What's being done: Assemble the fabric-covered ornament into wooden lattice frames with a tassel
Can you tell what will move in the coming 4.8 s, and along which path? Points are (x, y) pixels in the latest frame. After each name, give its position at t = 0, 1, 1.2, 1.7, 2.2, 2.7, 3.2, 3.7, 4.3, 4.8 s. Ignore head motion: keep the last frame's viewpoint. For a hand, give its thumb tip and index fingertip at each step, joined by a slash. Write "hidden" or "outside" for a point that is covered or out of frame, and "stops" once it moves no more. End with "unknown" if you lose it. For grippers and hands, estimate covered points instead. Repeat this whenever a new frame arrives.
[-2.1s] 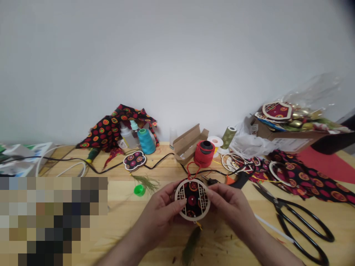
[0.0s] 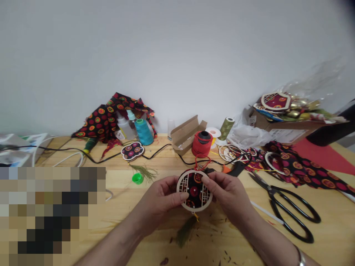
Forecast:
round wooden lattice ornament with tassel: (194, 191) (188, 194) (188, 192) (189, 196) (184, 225) (194, 241) (196, 242) (187, 238) (196, 250) (196, 249)
large black scissors: (282, 201) (282, 201) (282, 201) (281, 204) (305, 244) (262, 265) outside (253, 259) (254, 265) (256, 264)
left hand: (192, 195)/(194, 181) (191, 193)/(193, 181) (190, 191)/(192, 180) (192, 196)/(193, 183) (187, 226)/(189, 206) (195, 242)/(197, 216) (197, 248)/(197, 219) (189, 239)/(191, 216) (199, 251)/(201, 223) (199, 253)/(200, 227)
right hand: (201, 177)/(202, 186) (206, 179)/(201, 178) (234, 180)/(230, 179) (280, 203)/(277, 202) (293, 251)/(288, 224) (220, 247)/(224, 228) (220, 239)/(226, 235) outside/(235, 248) outside/(243, 259) outside

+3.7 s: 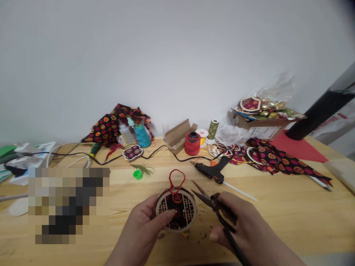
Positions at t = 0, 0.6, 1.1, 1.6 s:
round wooden lattice ornament with tassel: (176, 210) (182, 216) stops
left hand: (177, 209)/(180, 196) (184, 215)/(187, 199) stops
right hand: (206, 232)/(213, 216) (206, 246)/(218, 223) (211, 238)/(228, 229) (213, 229)/(233, 224)

